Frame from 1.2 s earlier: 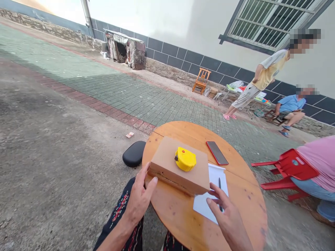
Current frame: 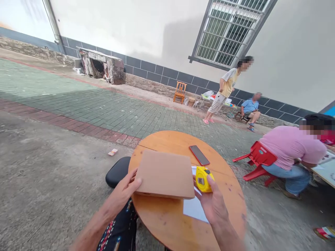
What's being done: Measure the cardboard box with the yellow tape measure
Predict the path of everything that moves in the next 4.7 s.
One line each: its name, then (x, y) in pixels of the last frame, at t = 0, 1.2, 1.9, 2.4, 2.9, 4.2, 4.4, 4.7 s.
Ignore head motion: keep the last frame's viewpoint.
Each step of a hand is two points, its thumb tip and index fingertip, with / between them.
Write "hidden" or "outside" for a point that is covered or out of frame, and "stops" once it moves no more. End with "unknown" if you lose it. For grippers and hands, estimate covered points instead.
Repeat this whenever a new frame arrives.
yellow tape measure: (204, 180) outside outside (212, 176) (212, 152) (212, 158) stops
left hand: (140, 177)/(143, 167) (166, 243)/(164, 240) outside (137, 149)/(133, 151) (147, 141)/(143, 142) (149, 148)/(144, 149) (147, 149)/(144, 150) (147, 151)/(145, 152)
right hand: (209, 174)/(201, 171) outside/(186, 241) unknown

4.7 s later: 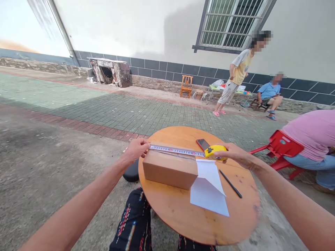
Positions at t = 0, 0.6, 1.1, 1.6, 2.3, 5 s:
yellow tape measure: (216, 152) (215, 155) (217, 155) (191, 206) (165, 208) hidden
left hand: (151, 146)/(149, 147) (154, 146)/(150, 149) (153, 145)/(148, 148) (175, 137)/(173, 140) (172, 146)/(172, 149) (176, 169)/(179, 158)
right hand: (213, 153)/(210, 155) (213, 157)/(208, 156) (213, 157)/(208, 156) (193, 199)/(184, 193) (165, 198)/(158, 202) unknown

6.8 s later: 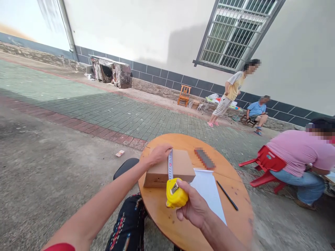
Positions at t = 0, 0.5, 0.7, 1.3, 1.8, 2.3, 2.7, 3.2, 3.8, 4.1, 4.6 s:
yellow tape measure: (176, 193) (176, 205) (174, 211) (173, 215) (175, 215) (176, 216) (176, 215) (178, 217) (191, 217) (194, 199) (174, 160)
left hand: (169, 151)/(174, 152) (172, 155)/(175, 154) (171, 154)/(174, 154) (171, 154)/(174, 154) (171, 154)/(174, 154) (171, 154)/(174, 153) (171, 154)/(174, 152) (172, 153)/(177, 142) (178, 186)/(184, 173) (155, 194)/(159, 182) (162, 214)/(169, 203)
right hand: (177, 181)/(171, 186) (177, 193)/(171, 196) (174, 200)/(169, 201) (171, 205)/(167, 205) (174, 205)/(169, 204) (174, 208)/(169, 203) (174, 207)/(170, 204) (171, 222)/(173, 198) (184, 232)/(181, 207) (185, 211)/(187, 181) (173, 167)/(176, 154)

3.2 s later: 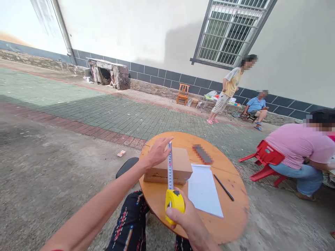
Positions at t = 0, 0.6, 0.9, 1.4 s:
yellow tape measure: (174, 205) (185, 204) (188, 188) (171, 156)
left hand: (169, 149)/(173, 138) (172, 177)/(179, 165) (152, 185)/(156, 175) (160, 204)/(166, 194)
right hand: (166, 208)/(170, 190) (178, 216)/(177, 196) (180, 199)/(182, 174) (170, 162)/(172, 150)

